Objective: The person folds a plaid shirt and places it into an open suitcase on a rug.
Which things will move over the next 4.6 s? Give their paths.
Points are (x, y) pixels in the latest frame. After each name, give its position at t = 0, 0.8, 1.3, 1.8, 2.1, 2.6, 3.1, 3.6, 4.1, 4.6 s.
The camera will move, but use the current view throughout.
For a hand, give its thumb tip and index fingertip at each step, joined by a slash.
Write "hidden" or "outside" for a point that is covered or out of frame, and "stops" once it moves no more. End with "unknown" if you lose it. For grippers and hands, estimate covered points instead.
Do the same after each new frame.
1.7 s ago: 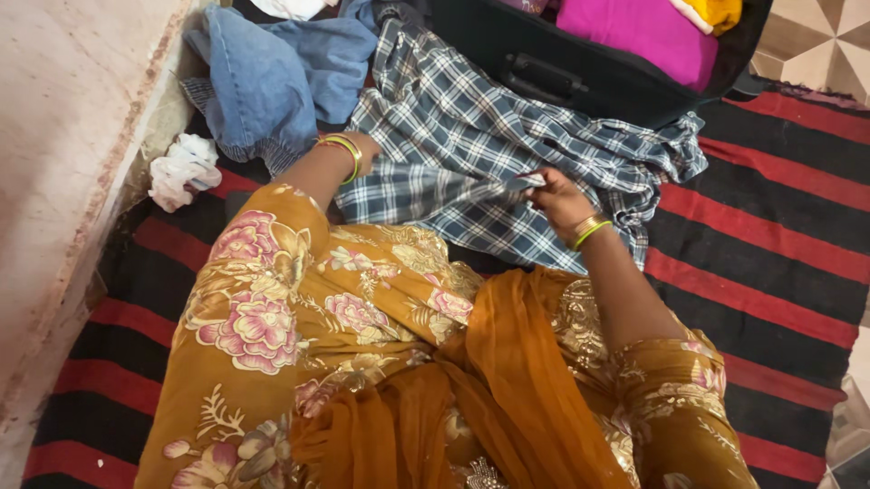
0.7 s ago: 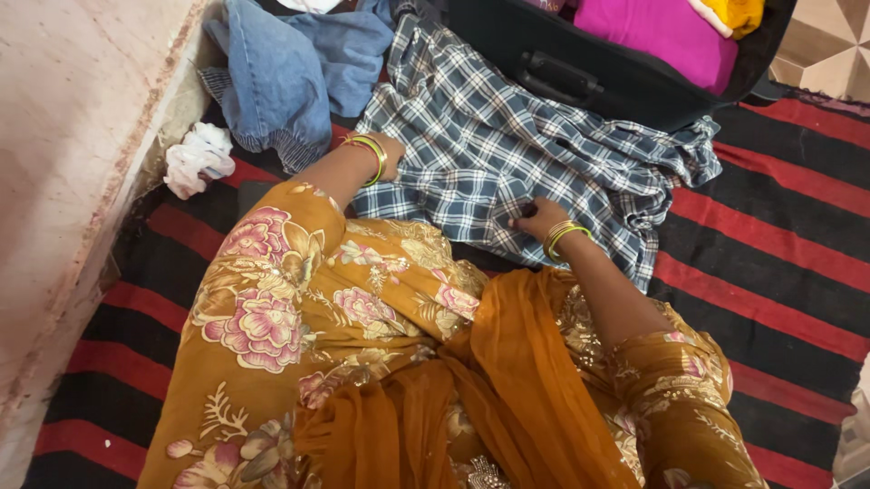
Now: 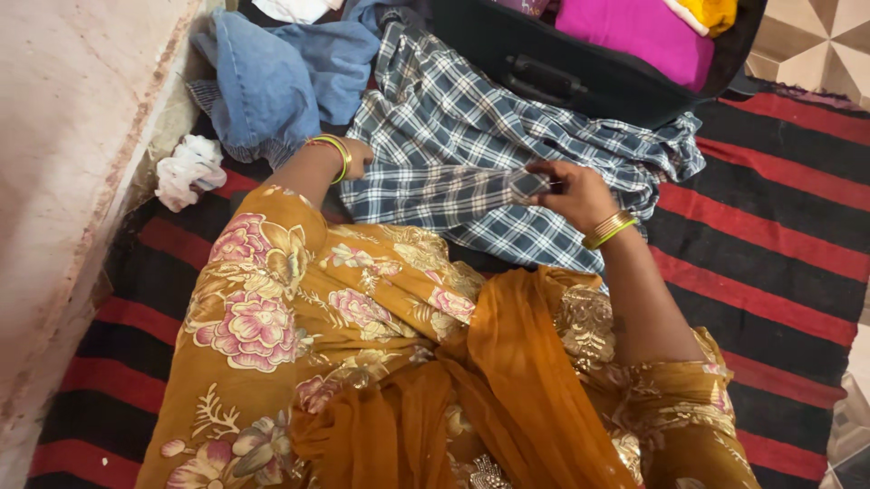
left hand: (357, 176)/(367, 164) (365, 176)/(366, 158) (363, 170)/(362, 155) (353, 165)/(354, 154) (355, 165)/(356, 152) (368, 160)/(363, 149) (362, 152)/(357, 148) (371, 175)/(377, 145) (398, 218)/(428, 204) (391, 217)/(425, 195)
right hand: (535, 197)/(529, 168) (567, 191)/(566, 178) (568, 211)/(573, 204) (550, 205)/(549, 184) (552, 206)/(550, 199) (576, 201)/(581, 190) (581, 213)/(583, 213) (590, 211)/(602, 203) (531, 269)/(535, 256) (534, 274)/(544, 253)

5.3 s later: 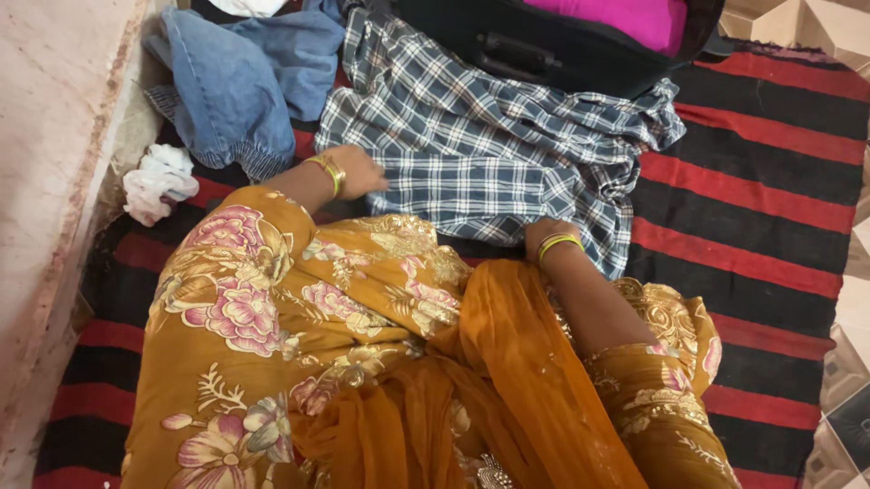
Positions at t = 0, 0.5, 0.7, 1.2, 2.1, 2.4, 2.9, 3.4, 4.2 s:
blue and white plaid shirt: (480, 144) (472, 159) (474, 152) (474, 147) (470, 143) (470, 153) (487, 152) (497, 131) (487, 142)
left hand: (371, 189)/(377, 185) (347, 232)/(363, 224) (347, 236)/(363, 231) (337, 227)/(354, 224) (373, 164)/(369, 151) (414, 107)/(421, 65) (428, 17)/(436, 7) outside (365, 18)/outside
right hand: (530, 251)/(532, 239) (527, 263)/(519, 255) (524, 257)/(523, 255) (618, 149)/(652, 105) (805, 52)/(792, 28) (801, 103)/(792, 95) (724, 158)/(748, 145) (766, 147)/(768, 126) (562, 257)/(548, 236)

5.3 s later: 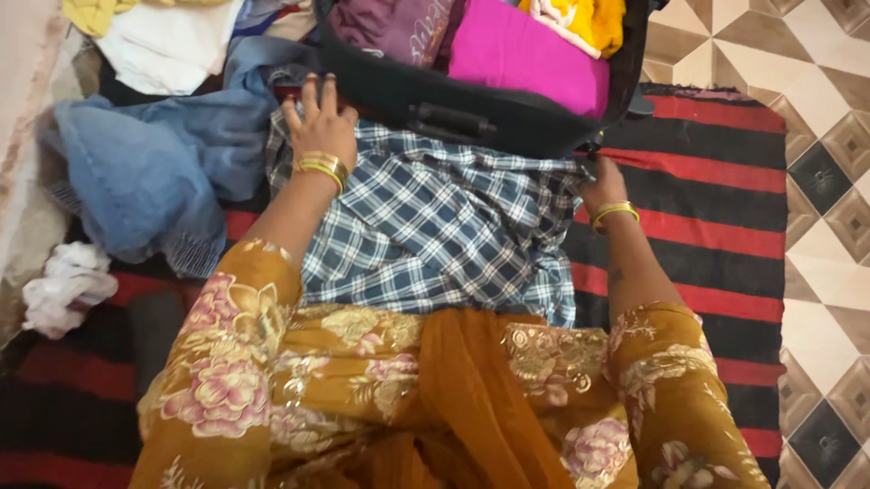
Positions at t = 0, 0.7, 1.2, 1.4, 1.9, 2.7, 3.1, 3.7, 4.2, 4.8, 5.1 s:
blue and white plaid shirt: (432, 220) (418, 212) (416, 216) (418, 210) (426, 202) (425, 216) (421, 233) (421, 226) (409, 226) stops
left hand: (352, 123)/(352, 122) (426, 149)/(421, 138) (414, 148)/(413, 137) (405, 121)/(400, 117) (399, 99)/(389, 89) (400, 139)/(410, 128) (380, 197)/(384, 193) (433, 235)/(435, 219) (572, 263)/(570, 233) (546, 232)/(542, 219) (518, 232)/(512, 221)
right hand: (581, 178)/(593, 150) (617, 154)/(622, 139) (576, 220)/(588, 210) (630, 155)/(642, 155) (658, 138)/(671, 128) (658, 183)/(651, 176) (571, 291)/(563, 277) (576, 248)/(579, 215) (568, 238)/(566, 226) (591, 214)/(588, 206) (556, 253)/(549, 247)

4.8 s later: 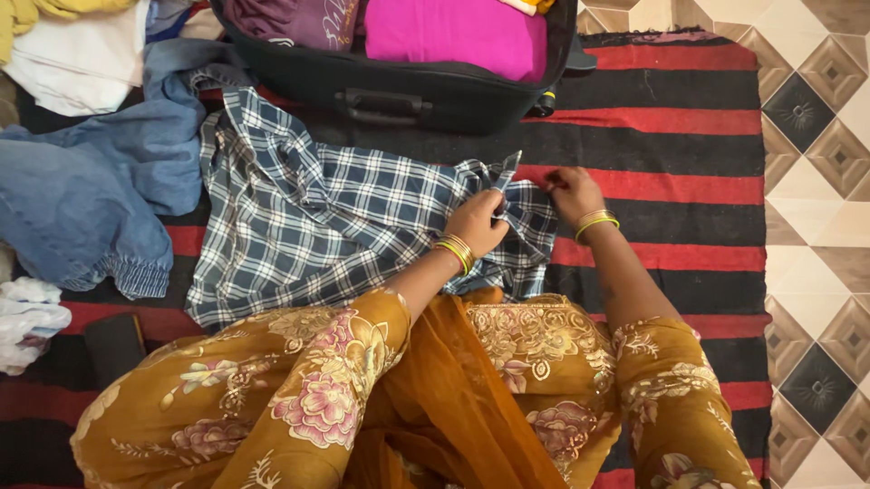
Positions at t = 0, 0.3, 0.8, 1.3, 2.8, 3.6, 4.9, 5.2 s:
left hand: (504, 217)/(499, 203) (475, 221)/(468, 209) (456, 226)/(448, 216) (466, 228)/(460, 215) (479, 236)/(472, 223) (477, 237)/(474, 226) (440, 275)/(449, 256) (296, 247)/(298, 224)
right hand: (554, 188)/(551, 180) (521, 234)/(515, 228) (512, 178)/(522, 178) (528, 159)/(536, 152) (553, 171)/(548, 168) (550, 180)/(547, 168) (508, 193)/(522, 190) (548, 173)/(559, 166)

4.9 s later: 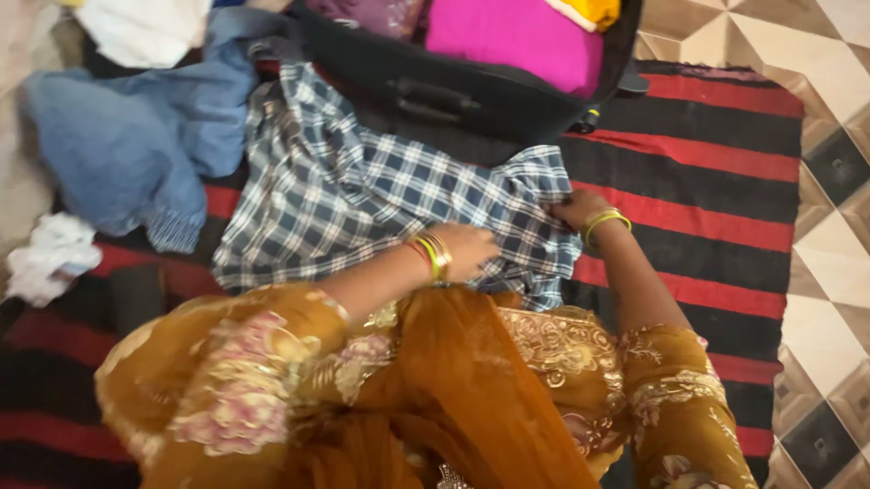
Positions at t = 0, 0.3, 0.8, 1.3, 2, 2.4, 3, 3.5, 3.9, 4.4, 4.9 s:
blue and white plaid shirt: (404, 208) (408, 219) (425, 196) (423, 198) (411, 204) (413, 202) (410, 209) (418, 207) (422, 208) (424, 207) (407, 201)
left hand: (480, 273)/(491, 257) (347, 224)/(351, 203) (333, 85)/(330, 46) (343, 81)/(324, 58) (311, 117)/(312, 109) (292, 155)/(292, 150) (348, 190)/(361, 161) (339, 185)/(348, 183) (337, 204)/(343, 179) (337, 193)/(330, 169) (279, 193)/(261, 193)
right hand: (553, 207)/(567, 206) (597, 193)/(608, 188) (511, 272)/(515, 240) (497, 267)/(497, 241) (497, 264)/(502, 243) (499, 264)/(503, 244) (504, 256)/(518, 231) (508, 267)/(511, 241) (534, 262)/(552, 253) (513, 247)/(524, 223) (521, 269)/(533, 258)

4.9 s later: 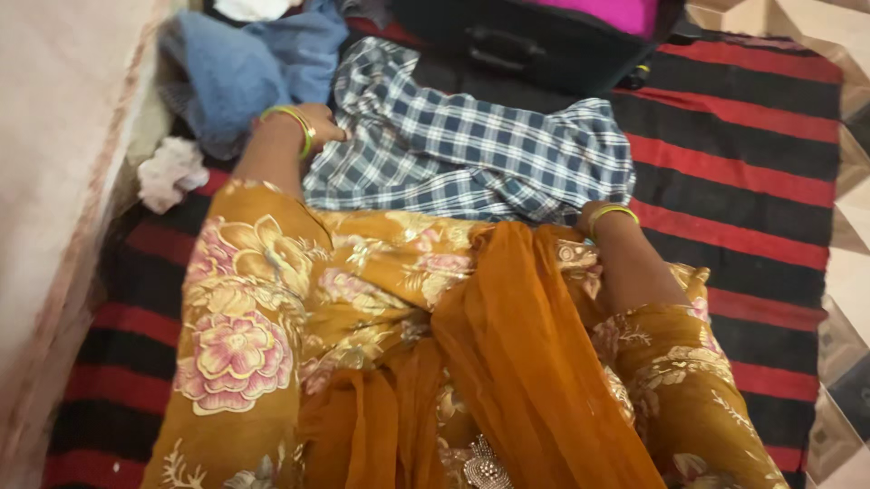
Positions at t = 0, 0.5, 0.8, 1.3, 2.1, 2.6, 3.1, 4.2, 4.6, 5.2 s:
blue and white plaid shirt: (469, 156) (469, 157) (466, 159) (469, 161) (473, 154) (469, 159) (460, 164) (466, 167) (453, 168) (458, 177)
left hand: (346, 140)/(327, 139) (331, 239)/(335, 210) (333, 239)/(335, 213) (333, 241)/(332, 223) (348, 246)/(351, 234) (280, 177)/(300, 162) (494, 259)/(476, 232) (477, 273)/(470, 277) (460, 273)/(457, 275) (477, 264)/(473, 243)
right hand: (576, 234)/(589, 225) (529, 232)/(530, 206) (531, 233)/(528, 212) (579, 229)/(591, 227) (580, 216)/(577, 232) (579, 235)/(574, 250) (580, 239)/(599, 258) (546, 236)/(542, 256) (556, 250)/(574, 262) (582, 237)/(598, 251)

